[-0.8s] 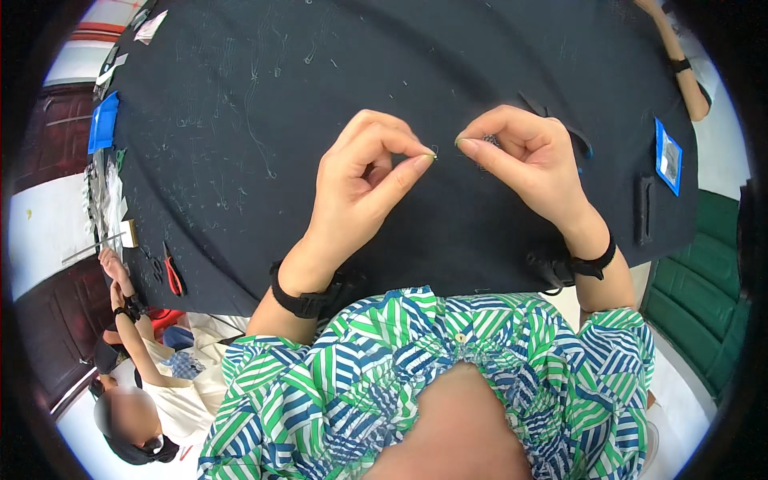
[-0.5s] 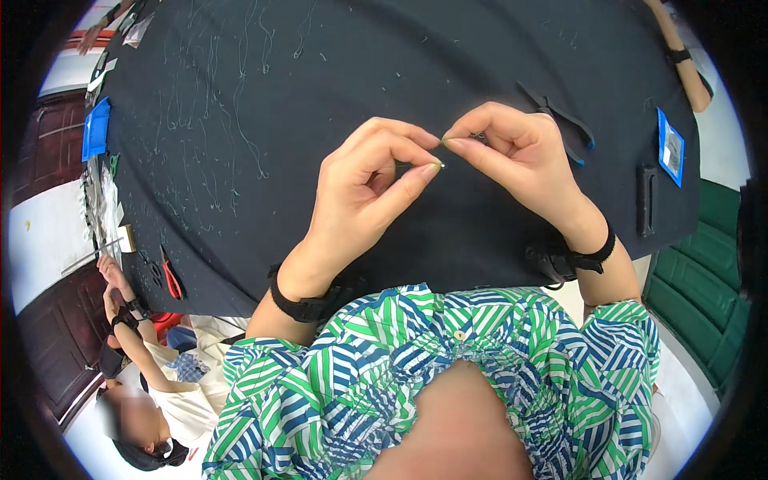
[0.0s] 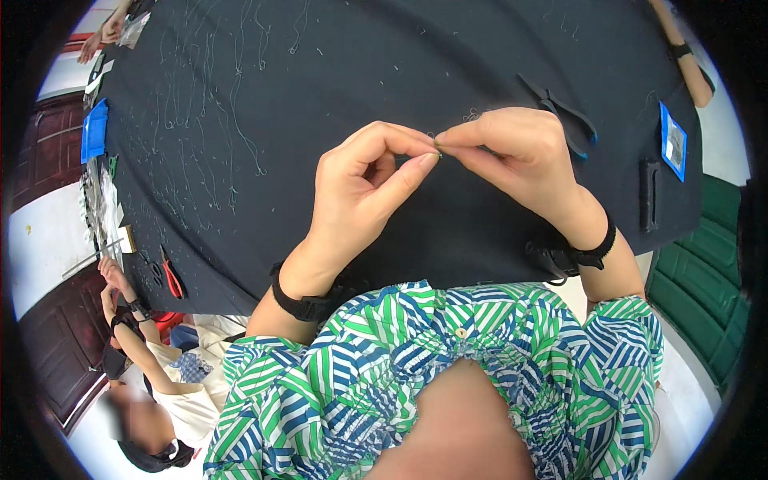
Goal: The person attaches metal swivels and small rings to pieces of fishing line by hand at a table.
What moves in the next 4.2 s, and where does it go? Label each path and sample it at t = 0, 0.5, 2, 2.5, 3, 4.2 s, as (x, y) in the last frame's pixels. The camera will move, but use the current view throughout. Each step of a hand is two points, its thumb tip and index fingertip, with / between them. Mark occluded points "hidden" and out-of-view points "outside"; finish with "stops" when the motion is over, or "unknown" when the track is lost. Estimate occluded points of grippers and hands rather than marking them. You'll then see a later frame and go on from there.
thin green fishing line: (437, 151) (436, 149) (437, 145) (438, 145) (370, 87) (404, 84)
left hand: (422, 163)/(422, 154) (429, 158)/(422, 154) (421, 152)/(425, 146) (424, 153)/(419, 147) (367, 93)/(391, 102) (393, 85)/(407, 88)
right hand: (454, 151)/(452, 142) (456, 152)/(452, 141) (454, 154)/(455, 141) (459, 154)/(463, 140) (427, 167)/(435, 146) (419, 161)/(424, 153)

